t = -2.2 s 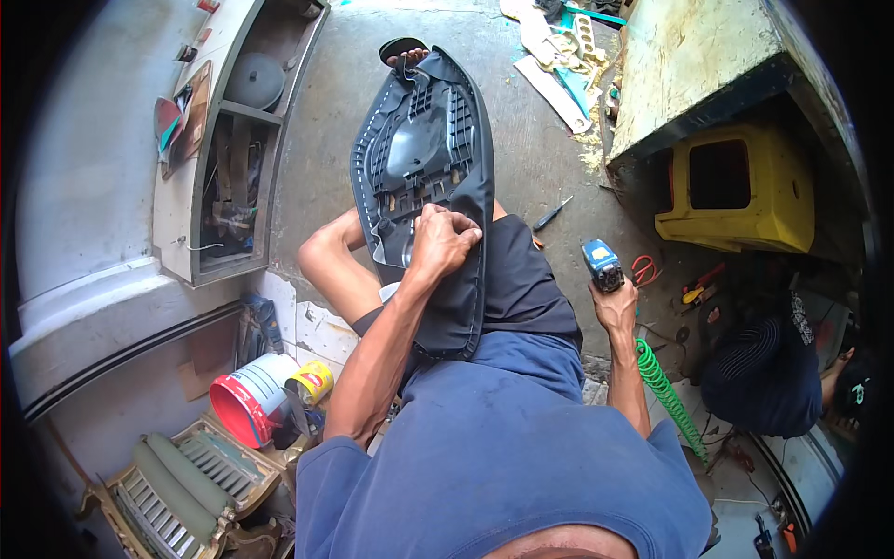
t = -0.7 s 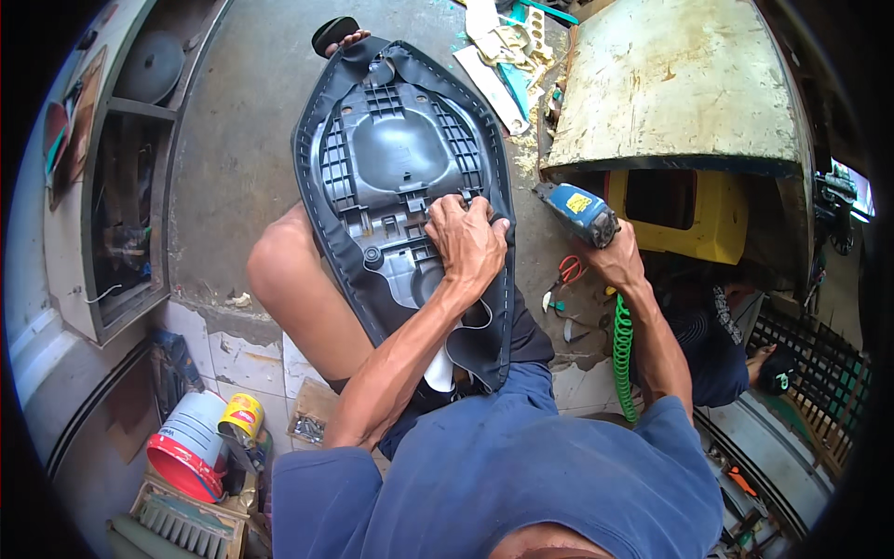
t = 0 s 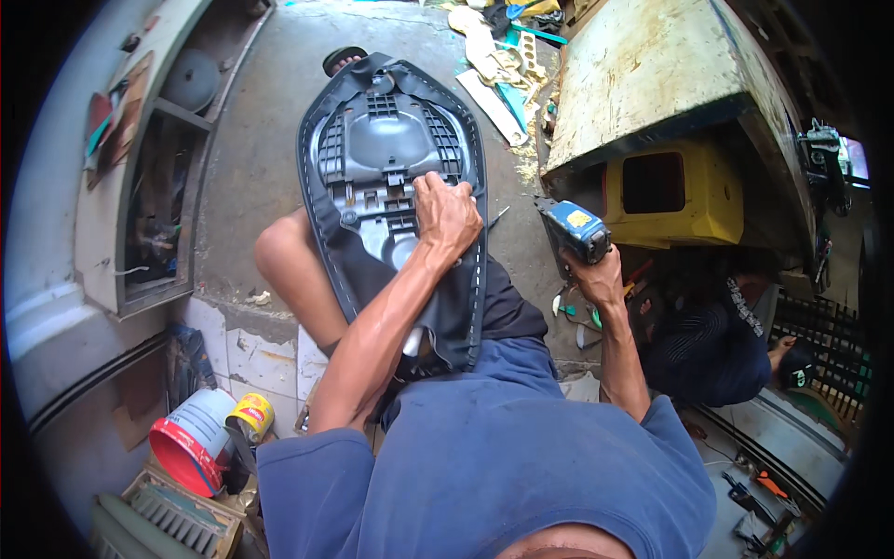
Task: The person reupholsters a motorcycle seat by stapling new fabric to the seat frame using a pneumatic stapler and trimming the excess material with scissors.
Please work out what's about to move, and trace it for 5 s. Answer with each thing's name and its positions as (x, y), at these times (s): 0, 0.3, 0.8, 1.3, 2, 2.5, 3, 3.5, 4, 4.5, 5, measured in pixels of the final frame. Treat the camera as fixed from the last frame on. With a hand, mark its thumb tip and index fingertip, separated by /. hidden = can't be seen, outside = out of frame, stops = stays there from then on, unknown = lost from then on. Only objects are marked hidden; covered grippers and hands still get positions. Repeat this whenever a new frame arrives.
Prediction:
black motorcycle seat: (394, 203) (354, 200) (402, 213) (390, 222) (390, 220) (391, 221) (392, 218) (392, 217) (400, 218) (421, 233) (421, 233)
blue pneumatic stapler: (574, 231) (581, 256) (542, 312) (504, 334) (501, 326) (487, 316) (485, 307) (566, 290) (576, 277) (575, 224) (380, 276)
left hand: (473, 197)/(462, 193) (443, 233)/(428, 233) (472, 288)/(460, 278) (459, 286)/(452, 283) (455, 282)/(453, 279) (455, 282)/(453, 279) (455, 286)/(451, 277) (455, 286)/(453, 277) (461, 291)/(458, 281) (514, 320)/(465, 244) (308, 411)/(318, 406)
right hand: (561, 247)/(568, 237) (569, 271)/(574, 256) (540, 339)/(541, 320) (507, 349)/(506, 326) (502, 341)/(507, 323) (496, 333)/(502, 315) (495, 321)/(500, 311) (554, 311)/(559, 292) (562, 300)/(566, 271) (575, 278)/(561, 273) (389, 233)/(345, 246)

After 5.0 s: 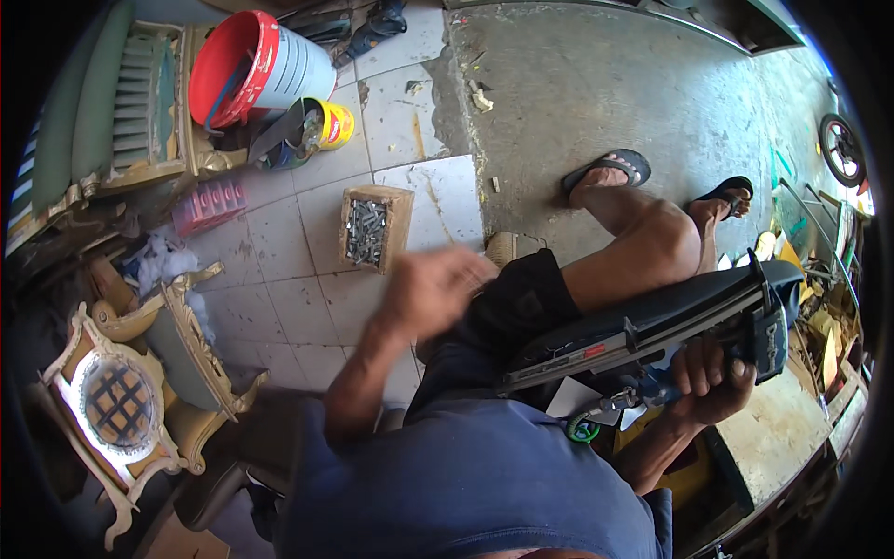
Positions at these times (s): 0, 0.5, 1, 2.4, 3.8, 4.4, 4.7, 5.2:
black motorcycle seat: (650, 310) (650, 310) (650, 310) (650, 310) (668, 266) stops
blue pneumatic stapler: (698, 349) (698, 334) (694, 349) (728, 431) (629, 430) (624, 410) (621, 401) (631, 404)
strip of staples: hidden (358, 229) (337, 219) hidden hidden hidden hidden hidden
left hand: (489, 264)/(483, 264) (368, 235)/(358, 229) (347, 215)/(336, 216) (689, 434)/(733, 406) (637, 370)/(641, 353) (644, 359)/(644, 354) stops
right hand: (738, 365)/(719, 316) (727, 357)/(716, 306) (722, 375)/(716, 326) (712, 439)/(734, 406) (613, 438)/(619, 431) (613, 419)/(634, 408) (613, 413)/(631, 409) (618, 415)/(640, 408)

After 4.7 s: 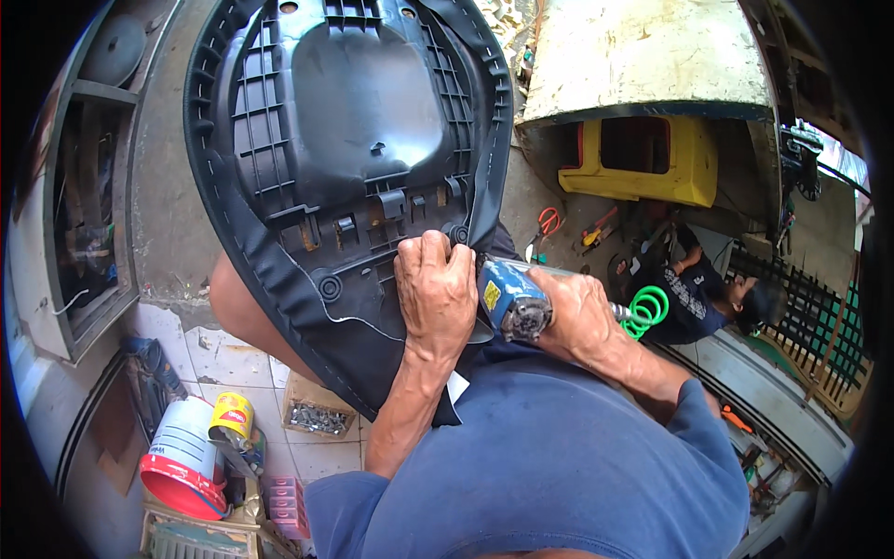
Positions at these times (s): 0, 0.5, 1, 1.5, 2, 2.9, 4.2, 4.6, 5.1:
black motorcycle seat: (356, 182) (357, 181) (361, 180) (357, 182) (352, 167) (363, 162) (362, 171) (371, 167) (393, 205)
blue pneumatic stapler: (511, 298) (523, 284) (530, 270) (557, 241) (571, 208) (525, 245) (525, 264) (583, 234) (574, 240)
left hand: (472, 256)/(460, 261) (472, 256)/(463, 261) (472, 256)/(465, 263) (475, 258)/(463, 264) (486, 208)/(456, 203) (481, 218)/(471, 222) (485, 217)/(469, 224) (172, 114)/(155, 110) (324, 196)/(241, 55)
right hand: (520, 314)/(530, 283) (525, 309)/(535, 271) (535, 294)/(535, 256) (555, 273)/(554, 249) (570, 233)/(571, 214) (541, 262)/(548, 230) (537, 281)/(540, 259) (570, 260)/(571, 241) (565, 262)/(568, 238)

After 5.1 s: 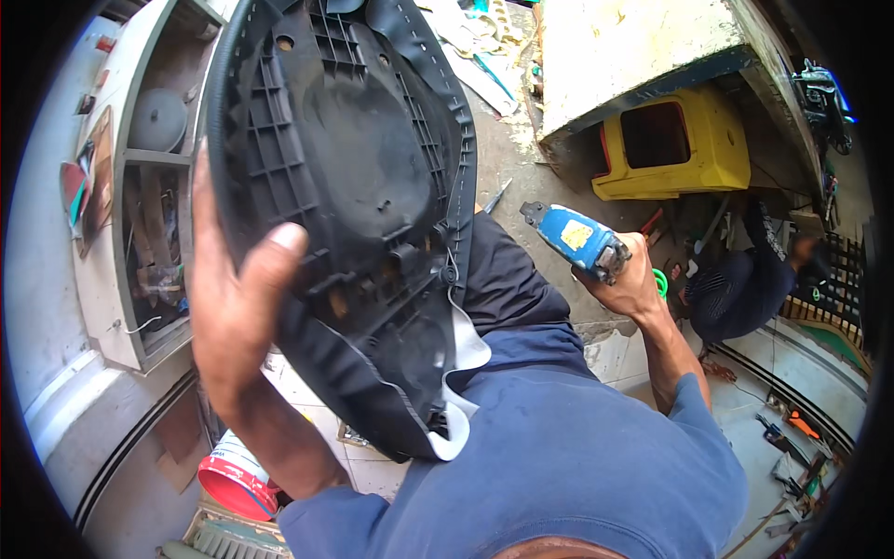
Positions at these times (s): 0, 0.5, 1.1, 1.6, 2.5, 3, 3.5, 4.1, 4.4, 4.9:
black motorcycle seat: (356, 231) (377, 224) (363, 216) (372, 199) (385, 210) (379, 223) (379, 206) (387, 202) (386, 205) (376, 199)
blue pneumatic stapler: (577, 242) (530, 222) (528, 213) (543, 216) (531, 234) (546, 245) (529, 260) (532, 242) (548, 235) (557, 243)
left hand: (288, 230)/(240, 147) (359, 242)/(268, 151) (363, 257)/(256, 170) (421, 294)/(270, 145) (389, 247)/(278, 151) (360, 227)/(268, 150) (393, 235)/(276, 146) (383, 233)/(276, 148) (381, 229)/(274, 147) (388, 231)/(266, 151)
right hand: (572, 265)/(571, 241) (529, 240)/(525, 206) (533, 220)/(536, 206) (541, 228)/(542, 211) (540, 245)/(538, 230) (547, 261)/(541, 238) (530, 270)/(530, 243) (542, 257)/(539, 241) (546, 251)/(543, 232) (548, 258)/(547, 233)

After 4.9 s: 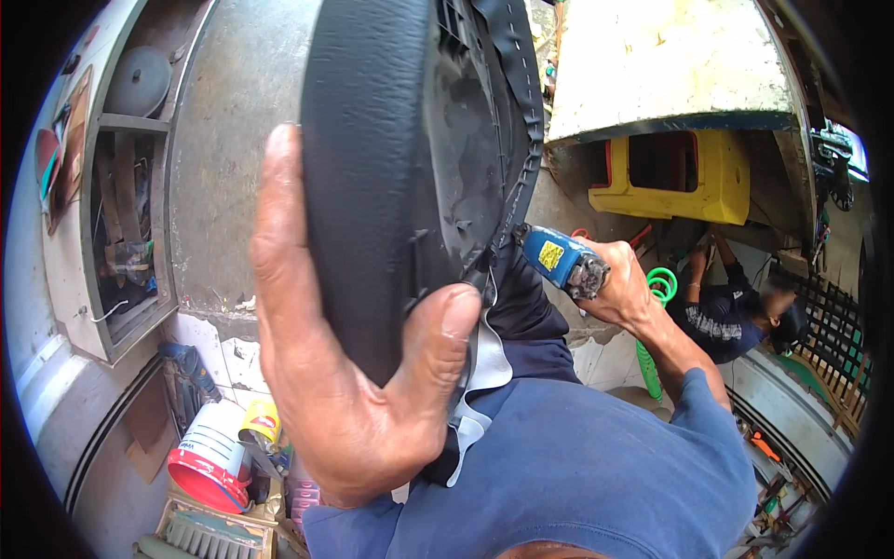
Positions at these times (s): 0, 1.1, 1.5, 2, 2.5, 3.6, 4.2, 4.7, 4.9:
black motorcycle seat: (419, 217) (382, 186) (328, 180) (384, 182) (494, 201) (435, 205) (467, 236) (481, 255) (479, 259)
blue pneumatic stapler: (563, 261) (556, 207) (503, 255) (524, 258) stops
dark-handled screwdriver: hidden (492, 200) (492, 200) (489, 207) (549, 240) (548, 224) (546, 234) (519, 241) (533, 224)
left hand: (471, 289)/(293, 142) (261, 317)/(195, 257) (233, 350)/(175, 325) (305, 299)/(204, 241) (436, 293)/(320, 192) (360, 331)/(269, 244) (384, 318)/(289, 224) (396, 321)/(304, 221) (398, 323)/(307, 225)
right hand: (560, 281)/(562, 255) (545, 224)/(549, 211) (496, 237)/(510, 234) (490, 168)/(481, 161) (501, 226)/(511, 229) (488, 215)/(518, 222) (512, 228)/(514, 209) (518, 258)/(509, 242) (518, 241)/(522, 227)

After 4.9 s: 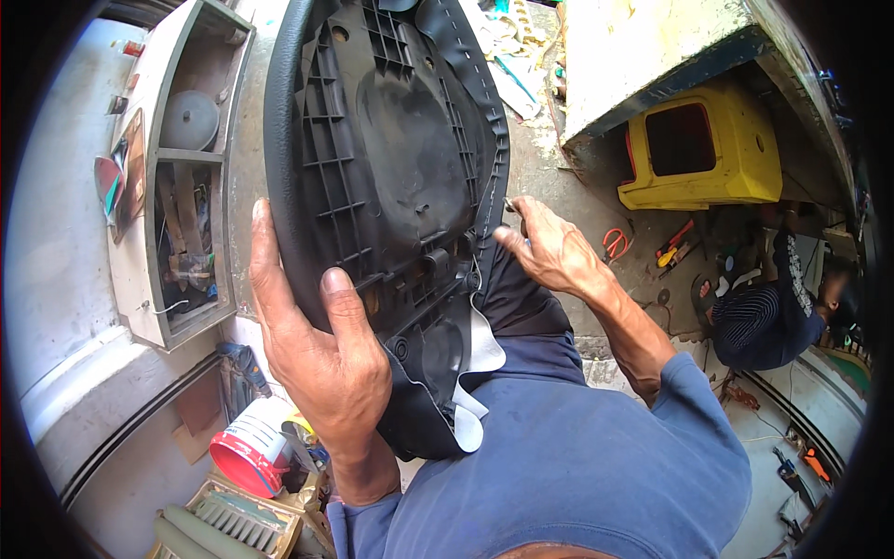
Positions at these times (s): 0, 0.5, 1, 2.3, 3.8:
black motorcycle seat: (388, 224) (387, 217) (364, 217) (396, 224) (358, 235)
dark-handled screwdriver: (520, 214) (509, 224) (548, 213) (567, 243) (556, 223)
left hand: (324, 269)/(264, 206) (328, 270)/(267, 205) (322, 290)/(245, 220) (335, 282)/(268, 211) (320, 309)/(247, 239)
right hand: (506, 232)/(512, 218) (507, 232)/(521, 230) (489, 209)/(505, 206) (503, 226)/(520, 230) (479, 231)/(511, 229)

